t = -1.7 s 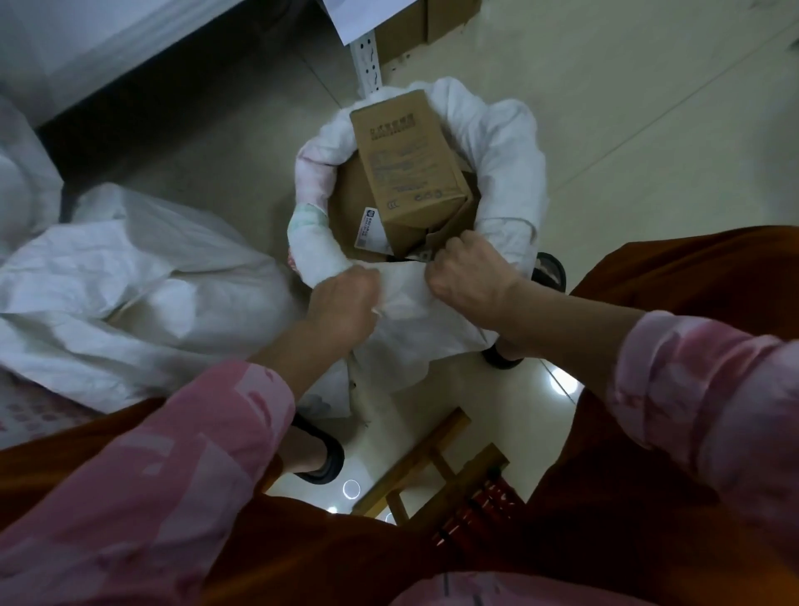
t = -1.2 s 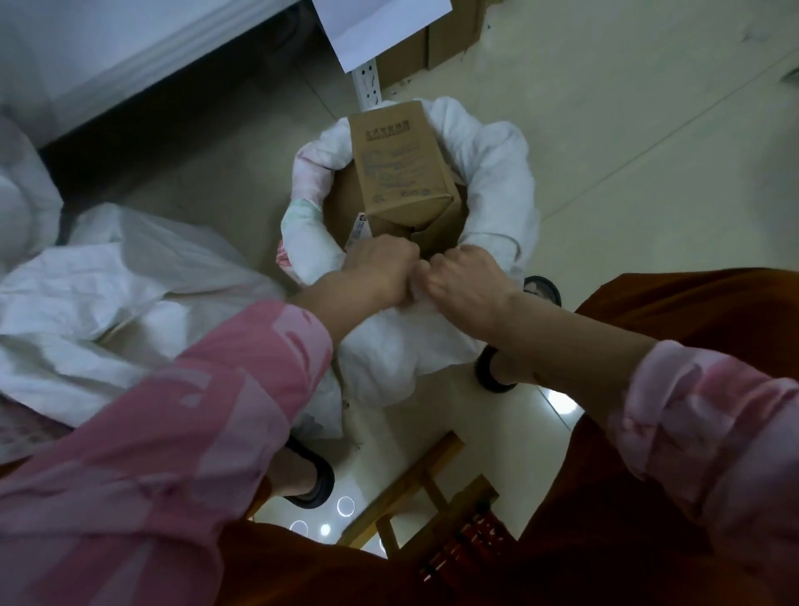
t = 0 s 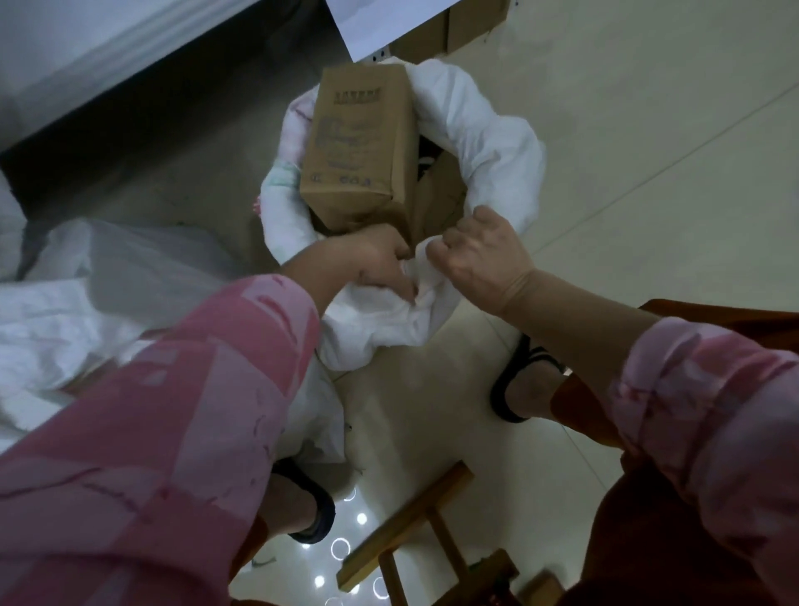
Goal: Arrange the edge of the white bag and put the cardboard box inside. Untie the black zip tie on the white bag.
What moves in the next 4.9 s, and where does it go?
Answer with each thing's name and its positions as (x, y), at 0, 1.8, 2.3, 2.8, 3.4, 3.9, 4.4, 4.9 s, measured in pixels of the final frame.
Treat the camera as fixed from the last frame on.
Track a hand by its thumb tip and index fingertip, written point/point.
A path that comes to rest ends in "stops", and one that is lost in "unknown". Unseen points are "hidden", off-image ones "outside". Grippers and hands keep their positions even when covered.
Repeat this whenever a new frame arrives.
white sack with cardboard boxes: (406, 219) (391, 204) (392, 208) (367, 164) stops
white sack with red and blue print: (112, 306) (112, 306) (112, 306) (112, 306) (112, 306) (112, 306) (72, 316) (84, 318)
left hand: (417, 294)/(401, 283) (391, 263)/(397, 254) (340, 275)/(318, 299) outside outside outside outside outside
right hand: (456, 251)/(463, 266) (500, 220)/(495, 206) (448, 217)/(445, 203) (196, 441)/(195, 457) outside outside outside outside

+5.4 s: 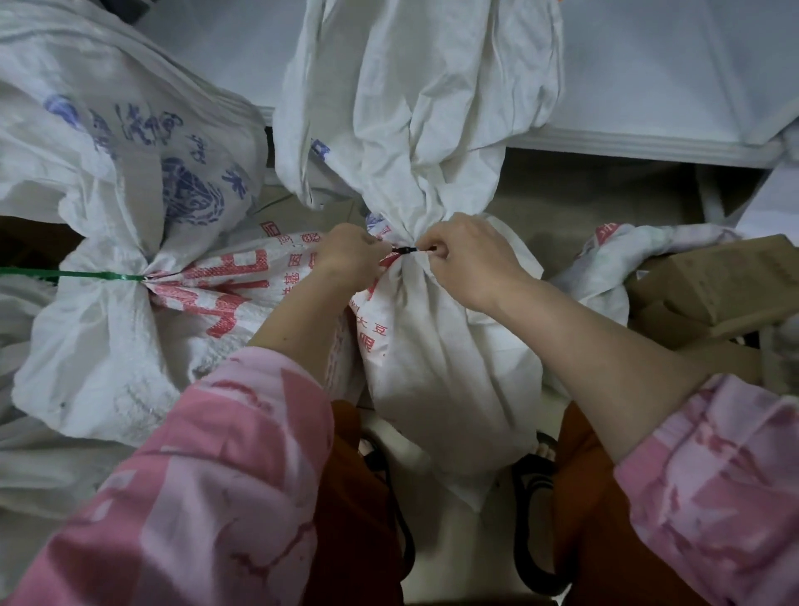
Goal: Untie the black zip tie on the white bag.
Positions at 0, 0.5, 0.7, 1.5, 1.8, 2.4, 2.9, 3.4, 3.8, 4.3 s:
white sack with red and blue print: (424, 269) (453, 273) (465, 271) (469, 273) (474, 274) (471, 278) (469, 279) stops
black zip tie: (409, 250) (441, 251) (456, 250) (473, 245) (479, 247) (472, 253) stops
left hand: (386, 245)/(381, 264) (430, 245)/(424, 269) (444, 246)/(437, 267) (449, 241)/(454, 244) (464, 248)/(469, 251) (456, 271)/(474, 258) (458, 255)/(455, 252) (457, 265)/(458, 266) (455, 260)/(454, 255) (460, 260)/(460, 256)
right hand: (442, 248)/(416, 241) (471, 236)/(456, 240) (496, 237)/(480, 245) (487, 243)/(484, 244) (498, 240)/(485, 241) (489, 252)/(474, 252) (493, 251)/(472, 243) (482, 253)/(473, 258) (487, 253)/(477, 258) (481, 251)/(473, 252)

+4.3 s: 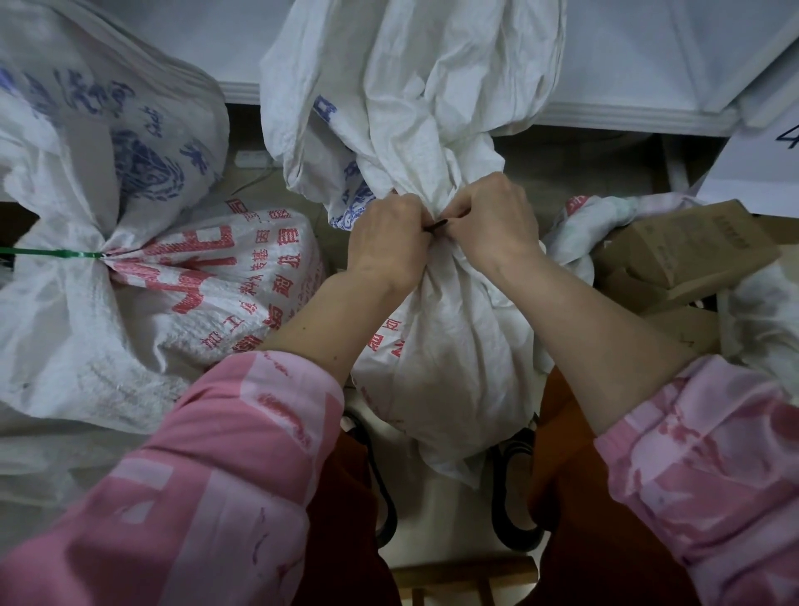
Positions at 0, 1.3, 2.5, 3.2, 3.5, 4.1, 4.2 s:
white sack with red and blue print: (437, 256) (434, 245) (429, 245) (431, 252) (433, 250) (419, 245) (419, 245)
black zip tie: (434, 225) (438, 213) (435, 215) (443, 223) (443, 219) (455, 195) (460, 185)
left hand: (424, 228)/(424, 225) (430, 217)/(427, 207) (418, 219)/(418, 185) (444, 225)/(438, 217) (436, 222)/(443, 210) (414, 202)/(423, 195) (400, 203)/(413, 192)
right hand: (443, 219)/(436, 219) (447, 219)/(437, 217) (447, 219)/(421, 210) (459, 220)/(450, 227) (459, 222)/(447, 224) (458, 191)/(457, 195) (465, 178)/(462, 179)

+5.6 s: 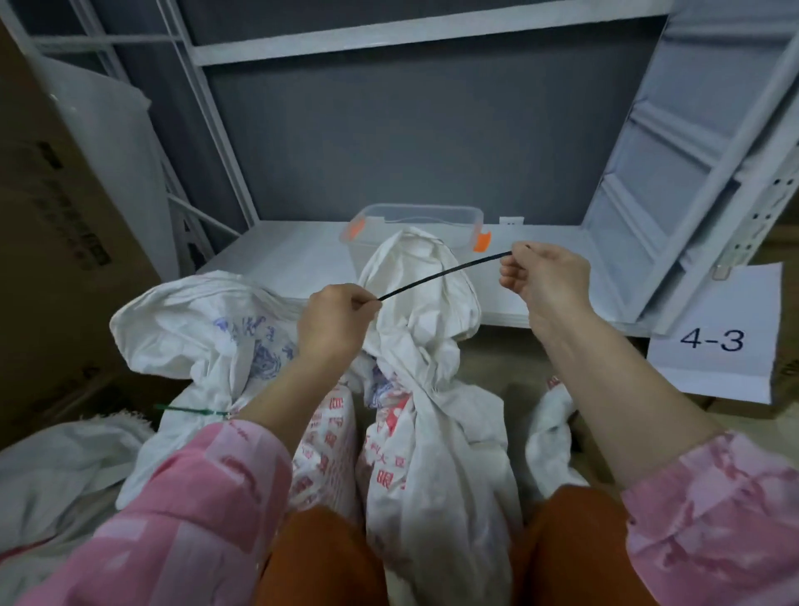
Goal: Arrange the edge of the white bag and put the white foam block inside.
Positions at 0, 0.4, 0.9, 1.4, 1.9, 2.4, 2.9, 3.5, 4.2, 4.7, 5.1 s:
white sack with red and blue print: (427, 412) (427, 412) (426, 394) (420, 384) (434, 405) (436, 405) (421, 421) (409, 425) (406, 422) (407, 428) (401, 415)
black zip tie: (443, 271) (467, 208) hidden hidden hidden hidden hidden hidden hidden hidden hidden
left hand: (374, 300)/(379, 304) (375, 248)/(370, 239) (375, 277)/(366, 272) (374, 246)/(379, 237) (458, 264)/(436, 211) (349, 202)/(372, 183) (318, 285)/(344, 255) (332, 292)/(336, 271) (391, 311)/(376, 293) (310, 295)/(331, 288) (278, 313)/(270, 299)
right hand: (515, 251)/(514, 251) (483, 214)/(479, 210) (440, 236)/(441, 226) (461, 209)/(445, 205) (504, 189)/(489, 198) (619, 203)/(580, 199) (481, 270)/(468, 273) (390, 290)/(384, 246) (419, 244)/(414, 283) (466, 298)/(451, 266) (466, 264)/(457, 262)

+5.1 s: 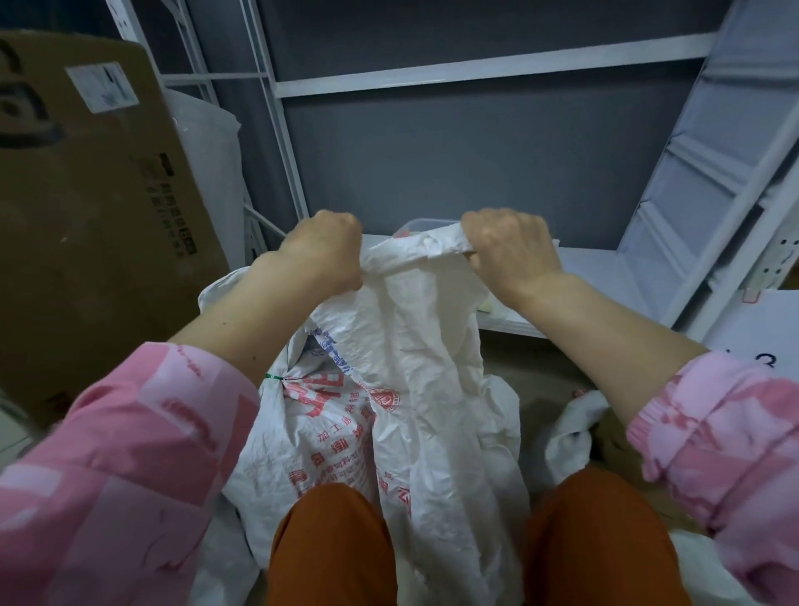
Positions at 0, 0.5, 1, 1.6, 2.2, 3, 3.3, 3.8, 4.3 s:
left hand: (349, 276)/(345, 264) (399, 284)/(409, 271) (350, 266)/(345, 262) (408, 286)/(389, 287) (395, 274)/(398, 264) (412, 287)/(404, 281) (424, 336)/(406, 313) (422, 345)/(379, 339) (428, 334)/(400, 304)
right hand: (494, 250)/(487, 246) (429, 292)/(444, 271) (466, 243)/(463, 242) (484, 251)/(473, 269) (459, 275)/(451, 266) (437, 309)/(436, 279) (472, 309)/(459, 308) (486, 300)/(468, 321) (509, 303)/(486, 303)

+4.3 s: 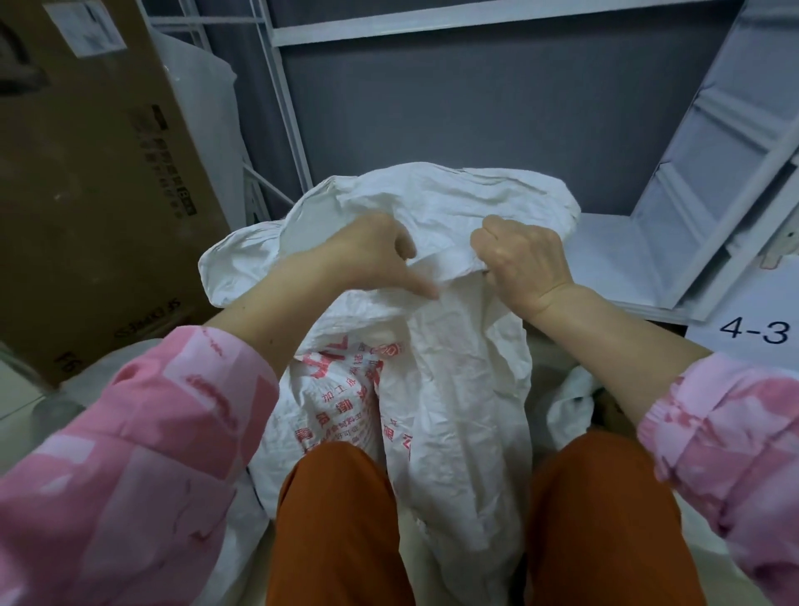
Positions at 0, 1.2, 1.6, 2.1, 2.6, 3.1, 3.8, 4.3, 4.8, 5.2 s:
white sack with red and blue print: (443, 356) (448, 348) (446, 347) (436, 351) (434, 355) (438, 361) (452, 380) (450, 378) (446, 379) (460, 368)
left hand: (434, 291)/(405, 262) (400, 251)/(407, 243) (424, 299)/(423, 274) (410, 289)/(406, 277) (393, 306)/(401, 305) (434, 332)/(434, 331) (444, 235)/(427, 240) (469, 211)/(437, 226) (442, 208)/(440, 209) (491, 314)/(454, 299)
right hand: (520, 262)/(496, 261) (477, 275)/(475, 257) (503, 284)/(485, 277) (490, 238)/(497, 220) (565, 223)/(564, 220) (487, 249)/(498, 258) (530, 289)/(519, 284) (481, 266)/(490, 276) (504, 283)/(521, 296) (519, 251)/(533, 245)

